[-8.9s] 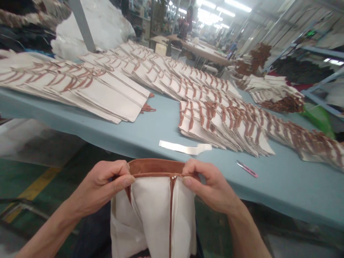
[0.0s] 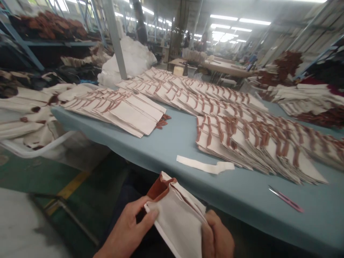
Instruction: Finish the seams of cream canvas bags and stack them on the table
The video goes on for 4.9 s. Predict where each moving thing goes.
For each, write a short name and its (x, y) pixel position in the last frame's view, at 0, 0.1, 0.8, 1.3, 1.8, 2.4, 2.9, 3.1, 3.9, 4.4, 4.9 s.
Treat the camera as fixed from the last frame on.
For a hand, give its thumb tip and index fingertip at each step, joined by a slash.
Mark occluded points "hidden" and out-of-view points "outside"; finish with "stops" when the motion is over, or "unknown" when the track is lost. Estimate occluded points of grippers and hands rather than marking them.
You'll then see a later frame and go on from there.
cream canvas bag with brown trim: (178, 221) (176, 221) (164, 194) (179, 224) (168, 203) (168, 206) (171, 210) (170, 211) (168, 204) (169, 212) (170, 206)
left hand: (158, 206)/(160, 209) (157, 218)/(160, 217) (169, 201)/(166, 214) (169, 208)/(166, 226) (176, 220)/(171, 229) (172, 209)/(165, 225) (167, 191)/(165, 212) (166, 194)/(165, 214) (167, 194)/(165, 208) (161, 187)/(155, 204) (164, 177)/(161, 186)

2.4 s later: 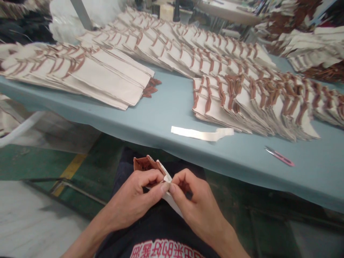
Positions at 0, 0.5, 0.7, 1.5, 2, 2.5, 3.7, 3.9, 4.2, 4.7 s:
cream canvas bag with brown trim: (161, 183) (165, 186) (164, 186) (162, 180) (165, 188) (165, 182) (183, 167) (183, 166) (181, 169) (173, 175)
white fabric strip: (203, 135) (203, 135) (203, 135) (203, 135) (203, 135) (210, 135) (217, 133) (217, 133) (214, 133) (213, 135)
left hand: (166, 183)/(160, 200) (160, 167)/(160, 187) (159, 170)/(160, 189) (161, 169)/(160, 183) (154, 163)/(149, 180) (156, 152)/(154, 162) (186, 129)/(185, 134) (186, 130)/(184, 134) (175, 127)/(179, 133) (174, 132)/(174, 139)
right hand: (168, 184)/(172, 193) (168, 182)/(164, 183) (177, 188)/(165, 188) (164, 179)/(166, 188) (179, 137)/(181, 137) (183, 126)/(183, 130) (188, 126)/(187, 133) (186, 127)/(186, 134) (183, 124)/(181, 132) (183, 125)/(183, 133)

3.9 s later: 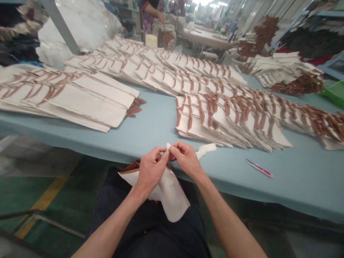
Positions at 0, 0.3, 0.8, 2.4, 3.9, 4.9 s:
cream canvas bag with brown trim: (167, 191) (165, 194) (158, 202) (148, 208) (142, 234) (118, 231)
white fabric strip: (197, 154) (195, 154) (194, 156) (279, 145) (163, 211) (143, 210)
white fabric strip: hidden hidden hidden (181, 152) (179, 165) (179, 165)
left hand: (168, 151)/(169, 154) (158, 150)/(163, 153) (158, 153)/(159, 160) (162, 167)/(163, 150) (157, 203)/(170, 196) (98, 208)/(108, 233)
right hand: (168, 148)/(169, 154) (166, 146)/(165, 153) (166, 147)/(167, 153) (307, 131)/(317, 139) (194, 191)/(183, 196) (143, 198)/(146, 211)

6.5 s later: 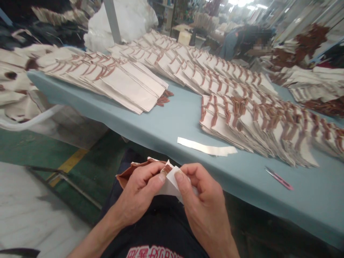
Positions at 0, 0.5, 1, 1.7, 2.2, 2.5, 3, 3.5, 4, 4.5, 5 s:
cream canvas bag with brown trim: (159, 183) (160, 182) (158, 180) (155, 180) (156, 179) (155, 179) (161, 192) (172, 203) (172, 206) (172, 205) (169, 201)
white fabric strip: (174, 177) (175, 174) (178, 178) (174, 181) (172, 181) (170, 184) (175, 205) (186, 222) (183, 231) (182, 229) (178, 229)
left hand: (167, 172)/(173, 183) (166, 170)/(177, 176) (170, 175)/(175, 180) (163, 173)/(165, 185) (162, 175)/(164, 188) (163, 176)/(164, 191) (162, 180)/(163, 194) (174, 182)/(176, 199) (169, 189)/(172, 203) (165, 184)/(172, 192) (164, 185)/(175, 193)
right hand: (176, 173)/(175, 183) (174, 169)/(174, 177) (173, 169)/(174, 176) (172, 171)/(172, 178) (171, 173)/(172, 181) (170, 173)/(174, 183) (167, 170)/(173, 185) (178, 188)/(176, 165) (181, 188)/(192, 191) (179, 187)/(184, 193) (176, 190)/(180, 194)

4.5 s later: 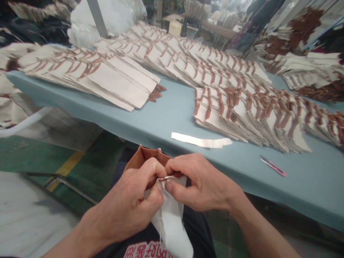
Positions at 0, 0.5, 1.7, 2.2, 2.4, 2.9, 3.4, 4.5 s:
white fabric strip: (173, 224) (169, 224) (170, 231) (172, 235) (174, 232) (175, 227) (174, 227) (177, 229)
left hand: (156, 180)/(163, 188) (156, 182)/(167, 189) (160, 187)/(148, 197) (177, 189)/(157, 196) (179, 183)/(156, 197) (174, 184)/(153, 196) (174, 182)/(151, 195) (174, 194)/(149, 205)
right hand: (170, 182)/(176, 188) (168, 186)/(173, 189) (177, 190)/(174, 196) (174, 190)/(178, 200) (176, 188)/(181, 199) (174, 178)/(182, 195) (173, 176)/(181, 189) (176, 181)/(184, 193)

